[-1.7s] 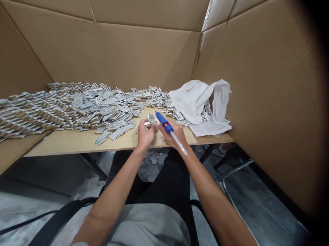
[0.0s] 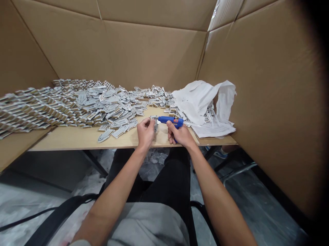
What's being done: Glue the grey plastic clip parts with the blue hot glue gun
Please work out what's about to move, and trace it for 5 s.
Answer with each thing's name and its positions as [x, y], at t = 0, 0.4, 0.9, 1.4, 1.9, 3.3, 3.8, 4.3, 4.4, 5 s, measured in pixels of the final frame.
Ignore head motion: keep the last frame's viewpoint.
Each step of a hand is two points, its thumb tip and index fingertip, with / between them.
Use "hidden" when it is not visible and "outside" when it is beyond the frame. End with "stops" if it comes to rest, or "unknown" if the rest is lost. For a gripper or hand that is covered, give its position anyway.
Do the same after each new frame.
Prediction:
blue hot glue gun: [170, 121] [170, 121] [167, 123] [177, 117] [177, 117] [168, 121] [166, 120] [165, 120] [167, 120] [171, 118]
grey plastic clip part: [153, 122] [153, 122] [154, 123] [146, 117] hidden hidden hidden hidden hidden hidden
grey plastic clip part: hidden hidden hidden hidden hidden hidden [154, 107] [148, 123] [151, 123] [159, 131]
left hand: [156, 117]/[154, 127] [156, 118]/[154, 127] [155, 120]/[153, 129] [146, 111]/[143, 114] unknown
right hand: [166, 121]/[169, 134] [166, 122]/[170, 136] [160, 125]/[166, 135] [173, 116]/[171, 127] [174, 114]/[171, 126] [165, 130]/[167, 127] [164, 130]/[166, 126] [165, 130]/[164, 127] [165, 128]/[165, 126] [164, 125]/[167, 125]

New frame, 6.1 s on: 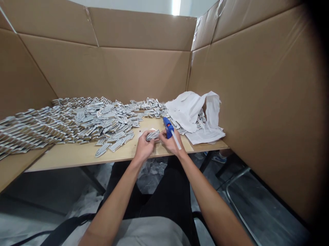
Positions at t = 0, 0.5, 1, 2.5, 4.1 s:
blue hot glue gun: [168, 126] [166, 126] [165, 127] [160, 132] [161, 133]
grey plastic clip part: [153, 135] [153, 135] [152, 136] [146, 133] [146, 135]
left hand: [158, 139]/[156, 132] [156, 137]/[156, 134] [158, 136]/[152, 134] [154, 134]/[150, 134] [147, 131]/[146, 135]
right hand: [159, 134]/[163, 133] [160, 134]/[163, 133] [159, 134]/[164, 134] [157, 133]/[160, 143] [159, 134]/[160, 143]

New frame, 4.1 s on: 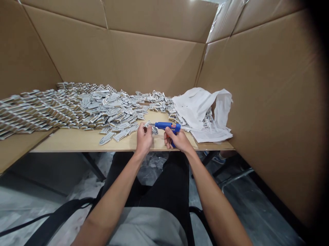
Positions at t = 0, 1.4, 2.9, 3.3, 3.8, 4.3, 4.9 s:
blue hot glue gun: [168, 126] [165, 128] [183, 123] [173, 125] [174, 124] [187, 120] [186, 119]
right hand: [166, 127]/[165, 137] [160, 131]/[165, 143] [178, 128]/[178, 127] [168, 135]/[169, 131] [170, 133]/[174, 127] [174, 124]/[179, 126] [173, 123]/[179, 125]

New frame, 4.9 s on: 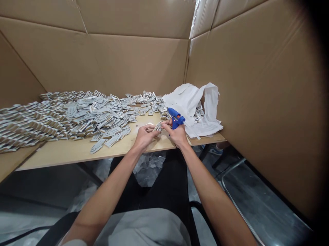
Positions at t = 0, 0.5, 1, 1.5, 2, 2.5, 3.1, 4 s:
blue hot glue gun: [176, 118] [177, 118] [173, 119] [170, 120] [167, 120] [162, 125] [161, 125] [154, 129]
grey plastic clip part: [157, 127] [154, 125] [154, 127] [154, 128] [150, 127] [147, 127] [146, 126] hidden
left hand: [163, 132]/[159, 130] [161, 129]/[156, 130] [159, 129]/[155, 125] [159, 128]/[156, 128] [156, 126]/[149, 126] stops
right hand: [164, 123]/[169, 125] [164, 124]/[171, 123] [162, 125]/[165, 126] [160, 126]/[163, 124] [158, 125]/[162, 125] [159, 127]/[162, 136] [156, 128]/[163, 136] [152, 133]/[156, 133]

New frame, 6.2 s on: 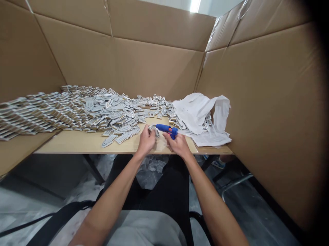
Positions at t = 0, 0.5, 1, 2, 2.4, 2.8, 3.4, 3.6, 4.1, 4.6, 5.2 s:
blue hot glue gun: [167, 130] [180, 123] [185, 122] [171, 128] [170, 128] [169, 128] [170, 128] [176, 126] stops
grey plastic clip part: [154, 130] [124, 106] hidden hidden hidden hidden hidden hidden hidden hidden hidden
grey plastic clip part: hidden hidden hidden hidden [148, 116] [149, 126] [150, 127] [152, 128] [149, 127] [155, 127] [159, 129]
left hand: [155, 129]/[154, 132] [130, 106]/[127, 105] [133, 97]/[130, 94] [153, 121]/[154, 118] [152, 115]/[151, 118] [152, 126]/[152, 128] [155, 129]/[152, 129] [160, 131]/[156, 129] [160, 130]/[155, 127] [159, 129]/[158, 132] [164, 132]/[163, 135]
right hand: [163, 132]/[168, 140] [177, 123]/[173, 132] [180, 122]/[177, 130] [166, 136]/[170, 131] [167, 136]/[169, 130] [167, 135]/[169, 129] [168, 137]/[169, 131] [166, 133]/[171, 132] [164, 133]/[167, 136] [162, 132]/[169, 132] [163, 131]/[169, 132]

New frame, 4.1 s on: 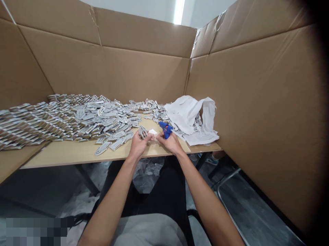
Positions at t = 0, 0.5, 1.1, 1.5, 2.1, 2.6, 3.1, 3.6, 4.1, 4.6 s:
blue hot glue gun: [166, 128] [167, 128] [168, 128] [163, 130] [159, 132] [158, 132] [158, 132] [158, 131] [164, 129] [157, 133]
grey plastic clip part: [143, 132] [148, 132] [152, 133] [150, 134] [144, 132] [143, 132] [143, 132] [143, 131] [142, 134] [140, 134]
left hand: [153, 134]/[148, 132] [153, 133]/[152, 136] [158, 136]/[157, 138] [158, 137]/[155, 139] [151, 135]/[150, 135] [149, 136]/[150, 135] [149, 135]/[149, 136] [149, 133]/[149, 132] [146, 132]/[140, 133] [145, 133]/[139, 130]
right hand: [157, 137]/[160, 139] [156, 136]/[163, 135] [156, 135]/[163, 136] [154, 136]/[160, 135] [157, 134]/[158, 142] [155, 135]/[159, 144] [154, 135]/[156, 142] [153, 135]/[157, 140] [160, 131]/[159, 139] [154, 136]/[157, 144]

